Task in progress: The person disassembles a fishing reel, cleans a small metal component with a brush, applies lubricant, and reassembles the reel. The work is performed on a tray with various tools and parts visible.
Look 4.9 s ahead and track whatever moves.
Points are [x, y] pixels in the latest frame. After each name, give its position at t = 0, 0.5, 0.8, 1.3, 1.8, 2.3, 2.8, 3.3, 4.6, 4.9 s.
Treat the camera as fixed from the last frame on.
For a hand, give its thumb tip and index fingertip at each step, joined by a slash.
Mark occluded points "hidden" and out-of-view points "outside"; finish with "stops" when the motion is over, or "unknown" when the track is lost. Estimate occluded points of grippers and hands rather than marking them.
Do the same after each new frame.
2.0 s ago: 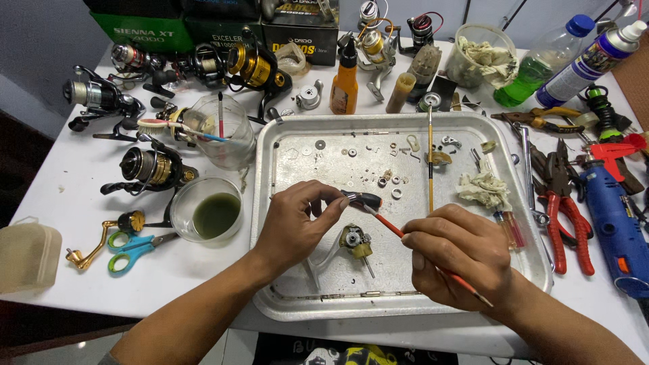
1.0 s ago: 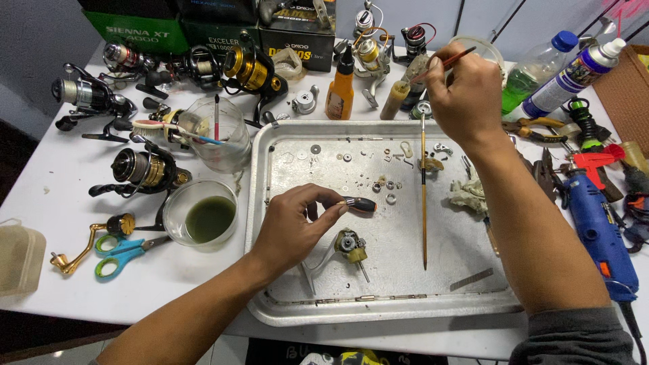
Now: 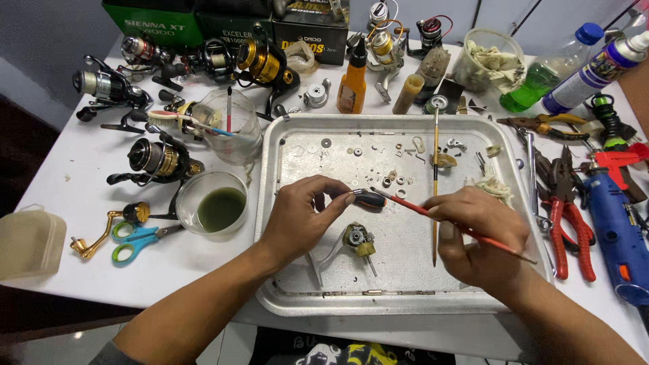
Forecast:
red-handled paintbrush: [453, 225] [447, 244] [446, 243] [443, 246] [445, 243] [446, 243] [442, 249] [442, 251] [466, 214] [467, 213]
right hand: [445, 221]/[432, 216] [432, 239]/[418, 231] [430, 240]/[416, 232] [429, 242]/[417, 236] [433, 243]/[417, 230] [433, 240]/[418, 230] [428, 244]/[413, 236] [428, 250]/[415, 239] [464, 203]/[445, 207] [464, 204]/[448, 205]

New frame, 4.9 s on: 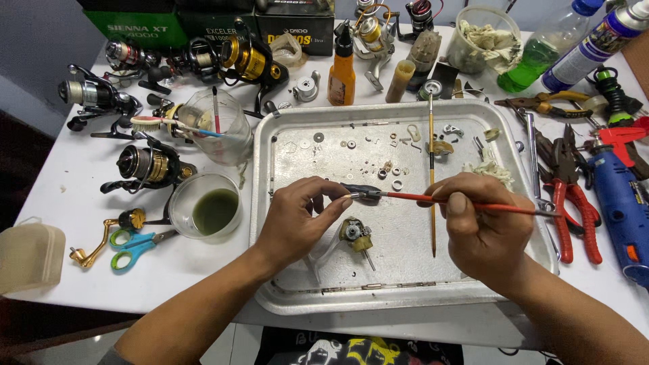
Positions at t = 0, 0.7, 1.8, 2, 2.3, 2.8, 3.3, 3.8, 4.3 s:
red-handled paintbrush: [458, 203] [437, 242] [488, 159] [481, 60] [438, 53] [443, 50] [474, 24] [451, 220] [436, 236]
small metal pinion gear: [353, 197] [352, 197] [348, 191] [347, 191] [347, 192] [346, 191] stops
left hand: [350, 200]/[348, 196] [347, 193]/[347, 194] [343, 195]/[343, 194] [342, 194]/[342, 196] [342, 195]/[343, 197] [342, 194]/[344, 195] [340, 192]/[341, 195] stops
right hand: [454, 193]/[439, 195] [423, 239]/[411, 232] [481, 146]/[459, 144] [474, 51]/[462, 53] [428, 50]/[424, 51] [434, 43]/[430, 52] [465, 12]/[452, 30] [442, 213]/[427, 205] [420, 224]/[405, 220]

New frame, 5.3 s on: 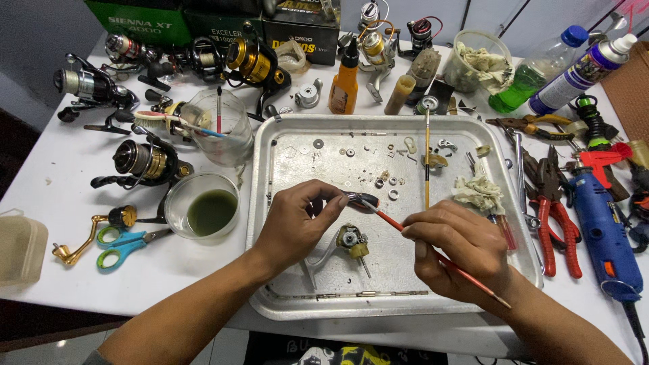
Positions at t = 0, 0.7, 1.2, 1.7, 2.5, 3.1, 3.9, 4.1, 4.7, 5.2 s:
red-handled paintbrush: [435, 253] [433, 254] [439, 256] [422, 266] [424, 265] [435, 263] [455, 253] [455, 247] [470, 123] [449, 129]
left hand: [345, 201]/[343, 203] [346, 202]/[346, 202] [342, 197]/[338, 205] [340, 194]/[338, 208] [340, 191]/[336, 217] [342, 195]/[341, 214] [350, 207]/[351, 205] [349, 208]/[350, 202] [342, 194]/[340, 200] [339, 194]/[338, 199]
right hand: [420, 240]/[407, 234] [416, 237]/[404, 232] [423, 251]/[409, 232] [405, 261]/[398, 243] [408, 263]/[400, 241] [414, 254]/[407, 241] [440, 244]/[418, 235] [438, 238]/[417, 228] [469, 149]/[460, 113] [440, 143]/[433, 125]

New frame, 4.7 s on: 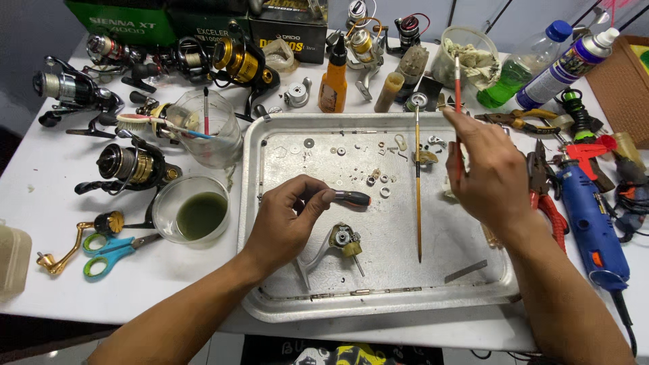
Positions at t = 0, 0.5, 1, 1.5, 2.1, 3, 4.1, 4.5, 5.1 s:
red-handled paintbrush: [457, 120] [437, 126] [412, 125] [445, 130] [442, 138] stops
small metal pinion gear: [339, 196] [339, 196] [336, 192] [340, 193] [341, 195] [342, 198] [326, 186] [375, 167] [390, 198]
left hand: [332, 193]/[331, 200] [330, 193]/[329, 199] [328, 191]/[326, 194] [333, 194]/[331, 191] [333, 195]/[332, 192] [333, 193]/[338, 194] [319, 185]/[331, 188] [347, 249]/[365, 210] [342, 261]/[362, 237]
right hand: [458, 145]/[448, 109] [429, 139]/[422, 122] [400, 133]/[402, 127] [435, 136]/[434, 131] [436, 144]/[442, 131] [415, 147]/[424, 142] [323, 194]/[323, 183] [377, 180]/[378, 169] [399, 205]/[398, 195]

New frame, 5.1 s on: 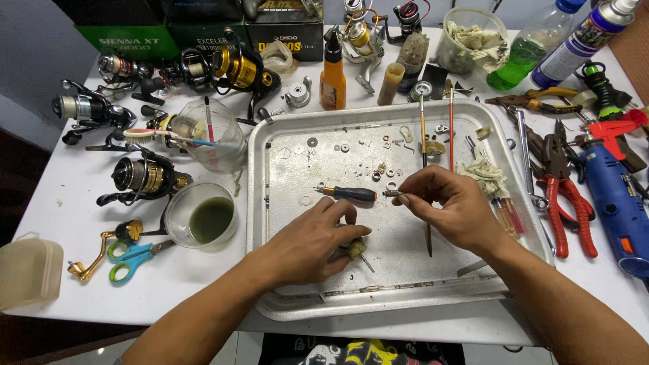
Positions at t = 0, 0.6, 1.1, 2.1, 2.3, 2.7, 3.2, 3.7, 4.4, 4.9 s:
small metal pinion gear: [391, 194] [392, 194] [400, 207] [401, 194] [404, 185] [398, 183] [387, 182] [325, 193] [321, 184] [306, 162]
partly disassembled silver reel body: [347, 246] [340, 243] [341, 219] [334, 208] [337, 213] [342, 230] [336, 231] stops
left hand: [347, 259]/[366, 234] [346, 256]/[360, 235] [352, 237]/[359, 189] [349, 223]/[346, 179] [350, 229]/[350, 182] [345, 244]/[362, 200] [354, 228]/[357, 217] [332, 202]/[325, 183] [322, 194]/[321, 183] [306, 174]/[308, 165]
right hand: [400, 200]/[399, 189] [401, 200]/[400, 189] [412, 211]/[410, 199] [417, 200]/[417, 189] [415, 190]/[418, 181] [410, 187]/[407, 181] [395, 184]/[390, 177] [338, 194]/[329, 194] [323, 180]/[327, 213] [322, 98]/[342, 75]

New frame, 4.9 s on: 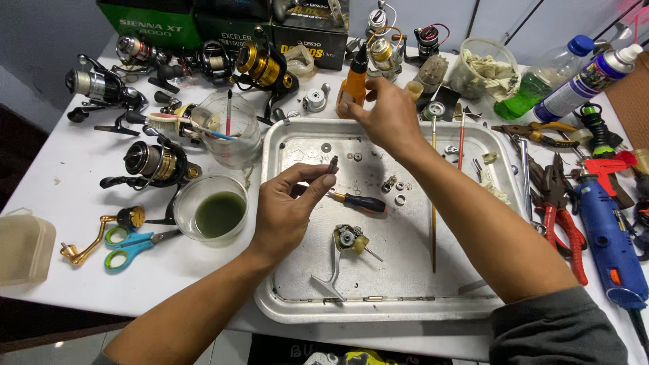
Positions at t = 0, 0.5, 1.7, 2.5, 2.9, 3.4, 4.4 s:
small metal pinion gear: [333, 165] [338, 169] [358, 191] [362, 196] [364, 201] [365, 202] [360, 203]
orange oil bottle with black nozzle: [353, 88] [374, 66] [415, 231] [440, 218] [426, 184] [427, 182] [443, 163]
left hand: [333, 176]/[334, 169] [336, 183]/[337, 177] [352, 203]/[354, 194] [357, 207]/[359, 200] [358, 211]/[360, 207] [359, 212]/[365, 206] [358, 211]/[357, 200]
right hand: [346, 105]/[366, 86] [357, 83]/[375, 70] [434, 225]/[419, 213] [449, 232]/[437, 202] [447, 184]/[437, 166] [449, 178]/[439, 164] [440, 182]/[444, 144]

